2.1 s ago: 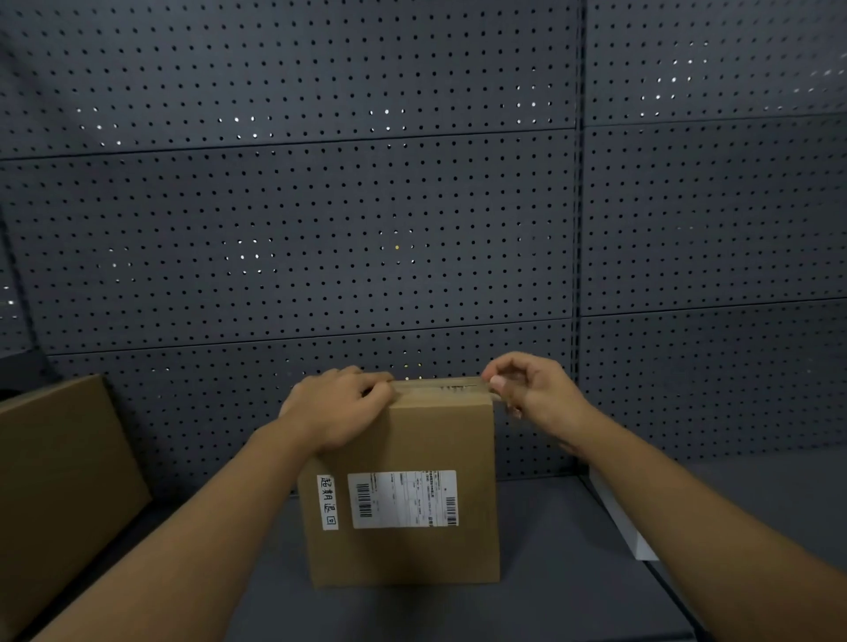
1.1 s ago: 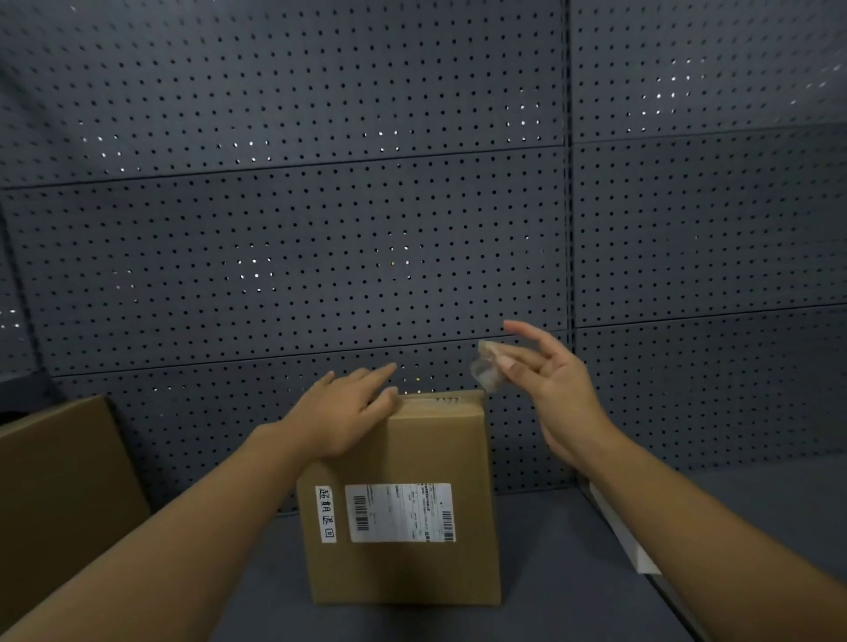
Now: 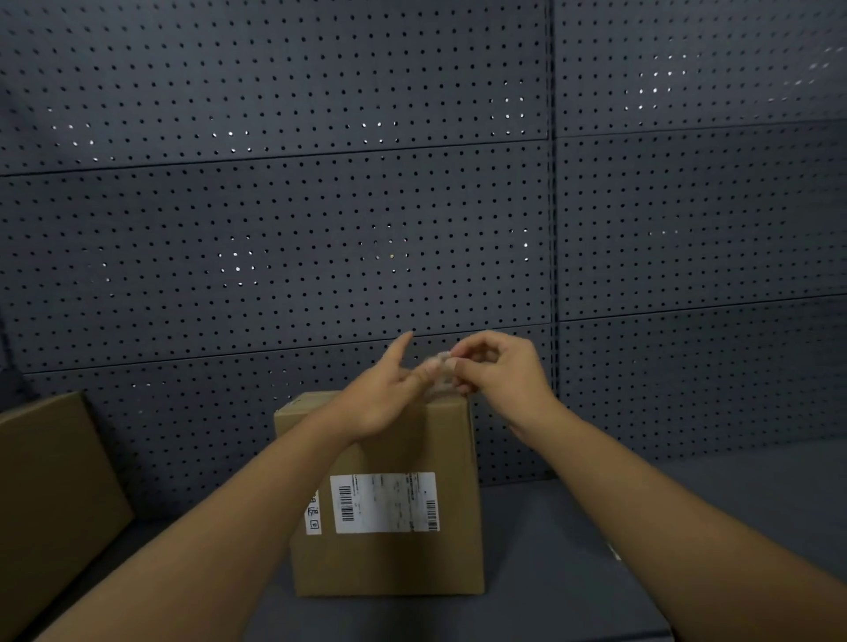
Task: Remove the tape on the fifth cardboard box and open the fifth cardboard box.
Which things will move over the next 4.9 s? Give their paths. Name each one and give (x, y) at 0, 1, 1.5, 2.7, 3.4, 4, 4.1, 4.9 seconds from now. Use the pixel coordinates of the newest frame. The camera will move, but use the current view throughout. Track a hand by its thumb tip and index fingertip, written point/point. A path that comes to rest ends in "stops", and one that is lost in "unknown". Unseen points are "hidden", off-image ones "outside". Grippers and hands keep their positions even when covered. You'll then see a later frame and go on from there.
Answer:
cardboard box with white shipping label: (384, 495) (385, 494) (385, 491) (397, 430) (387, 482) (382, 486) stops
left hand: (437, 360)/(418, 331) (448, 380)/(445, 378) (444, 381)/(446, 379) (399, 382)/(395, 393) (389, 382)/(392, 390) (351, 396)/(380, 386) (354, 393)/(381, 387) (366, 390)/(386, 385)
right hand: (451, 364)/(454, 359) (632, 467)/(621, 462) (602, 459)/(595, 453) (393, 380)/(416, 387) (396, 382)/(417, 392) (404, 387)/(417, 396) (404, 390)/(419, 398) (389, 392)/(420, 403)

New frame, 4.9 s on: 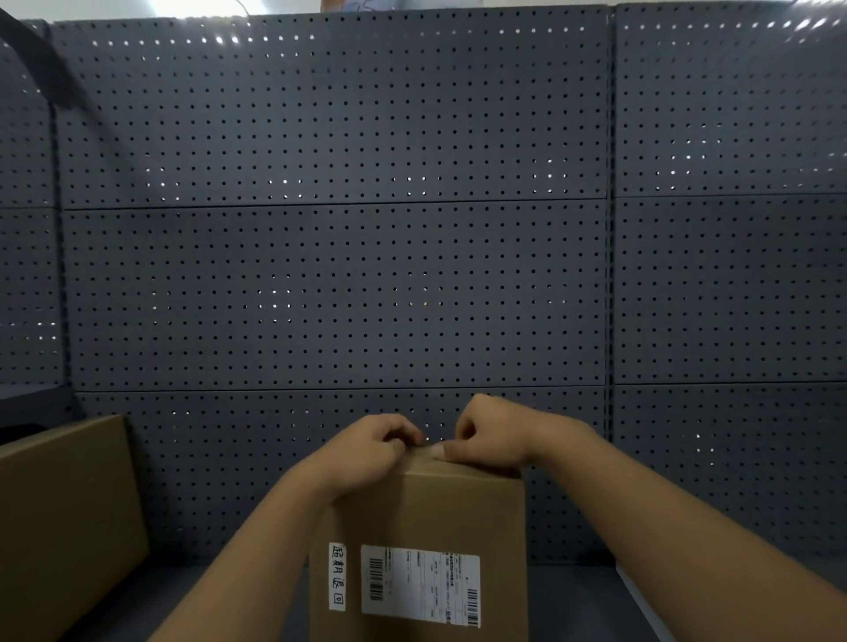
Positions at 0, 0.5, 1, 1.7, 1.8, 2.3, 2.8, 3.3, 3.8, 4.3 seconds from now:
cardboard box with white shipping label: (418, 559) (418, 566) (420, 564) (419, 563) (419, 563) (418, 562) (417, 566) (416, 561) (521, 566) (513, 562)
left hand: (408, 442)/(429, 439) (437, 430)/(433, 434) (438, 431)/(435, 435) (435, 431)/(437, 439) (435, 433)/(437, 442) (432, 431)/(433, 440) (431, 430)/(432, 440) (440, 425)/(431, 443) (395, 454)/(438, 486) (423, 463)/(430, 455)
right hand: (434, 447)/(464, 463) (492, 435)/(506, 442) (522, 469)/(521, 479) (521, 471)/(521, 482) (522, 469)/(520, 480) (524, 465)/(519, 464) (525, 461)/(514, 469) (518, 459)/(486, 469) (455, 434)/(445, 436) (465, 426)/(443, 429)

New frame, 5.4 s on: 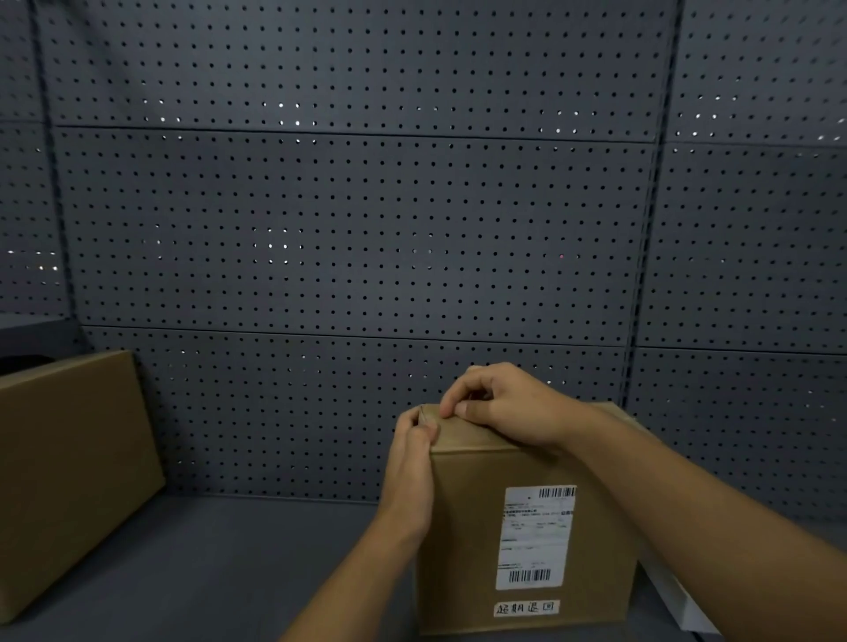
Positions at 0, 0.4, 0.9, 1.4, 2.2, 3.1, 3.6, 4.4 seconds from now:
left hand: (429, 418)/(446, 413) (438, 415)/(450, 414) (433, 426)/(451, 417) (431, 424)/(450, 418) (434, 424)/(451, 415) (419, 421)/(446, 415) (413, 425)/(446, 415) (409, 427)/(440, 413)
right hand: (456, 405)/(441, 414) (505, 397)/(475, 412) (467, 408)/(457, 412) (466, 408)/(458, 418) (472, 430)/(459, 418) (443, 422)/(447, 417) (440, 417)/(440, 413) (444, 427)/(447, 422)

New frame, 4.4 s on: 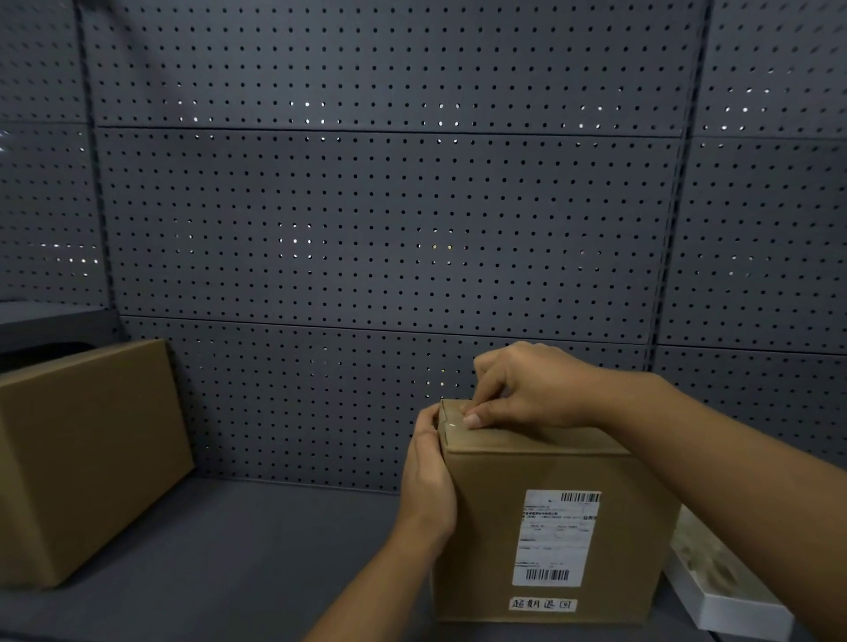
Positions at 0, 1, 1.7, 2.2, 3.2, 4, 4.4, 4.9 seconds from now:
cardboard box with white shipping label: (553, 514) (551, 511) (547, 510) (549, 511) (555, 515) (559, 521) (541, 482) (470, 493)
long strip of clear tape: (453, 424) (453, 424) (453, 424) (446, 425) (433, 427) (419, 449) (404, 376) (428, 359)
left hand: (428, 418)/(458, 405) (428, 416)/(460, 406) (431, 409)/(463, 409) (447, 391)/(471, 385) (417, 406)/(436, 413) (392, 445)/(421, 455) (363, 360)/(395, 367) (399, 330)/(423, 346)
right hand: (462, 417)/(465, 413) (469, 402)/(470, 405) (468, 392)/(465, 402) (461, 389)/(459, 383) (468, 395)/(476, 403) (444, 471)/(427, 407) (512, 391)/(505, 334) (548, 458)/(557, 408)

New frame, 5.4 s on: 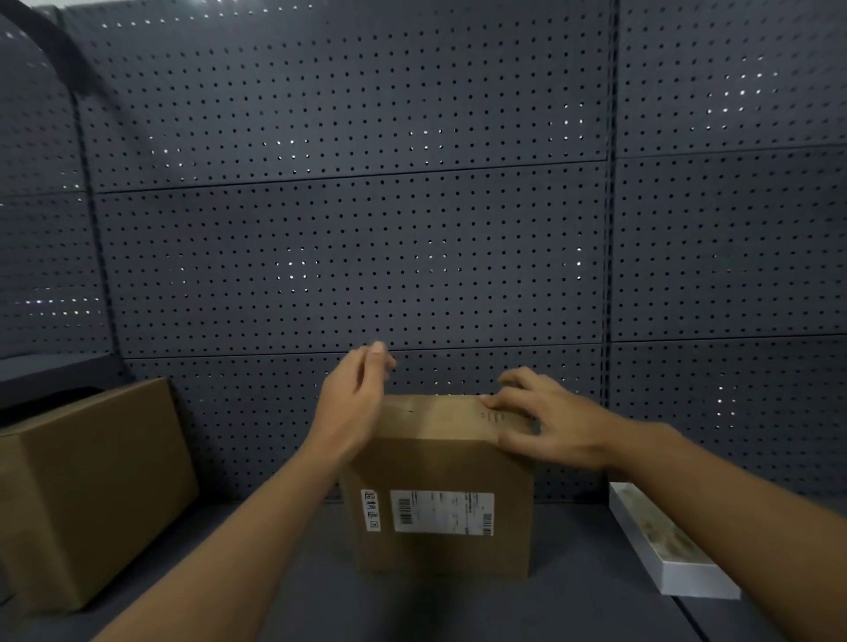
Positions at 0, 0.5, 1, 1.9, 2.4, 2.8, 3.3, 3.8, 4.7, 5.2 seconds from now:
long strip of clear tape: (389, 367) (364, 368) (340, 370) (332, 422) (362, 405) (386, 390) (416, 373) (467, 364) (472, 364) (562, 384)
left hand: (379, 343)/(396, 366) (376, 392)/(400, 390) (329, 357)/(332, 346) (318, 384)/(330, 399) (342, 399)/(343, 430) (318, 421)/(322, 436) (429, 371)/(426, 362) (475, 370)/(465, 347) (458, 341)/(465, 351) (485, 389)/(487, 381)
right hand: (490, 434)/(481, 399) (466, 435)/(482, 407) (464, 433)/(485, 413) (460, 429)/(482, 411) (460, 431)/(482, 411) (462, 430)/(483, 411) (457, 406)/(481, 405) (472, 386)/(484, 372) (485, 372)/(490, 378) (577, 394)/(578, 400)

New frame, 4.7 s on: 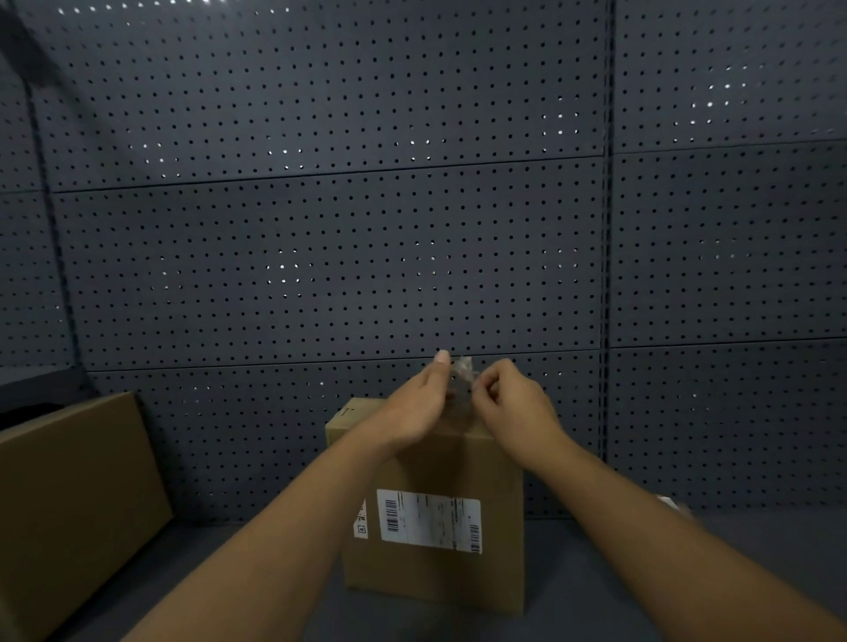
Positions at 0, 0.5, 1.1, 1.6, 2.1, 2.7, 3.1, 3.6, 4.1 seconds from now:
long strip of clear tape: (462, 375) (560, 395) hidden hidden hidden hidden hidden hidden hidden
left hand: (446, 351)/(455, 360) (477, 403)/(478, 392) (476, 401)/(475, 394) (475, 398)/(475, 395) (469, 398)/(472, 389) (458, 420)/(456, 405) (459, 432)/(458, 410) (464, 423)/(456, 421) (471, 428)/(466, 396)
right hand: (476, 384)/(481, 390) (576, 406)/(577, 414) (665, 518)/(682, 529) (672, 509)/(669, 514) (558, 408)/(551, 423) (472, 413)/(476, 407) (493, 398)/(490, 397) (507, 417)/(492, 408) (506, 378)/(512, 405)

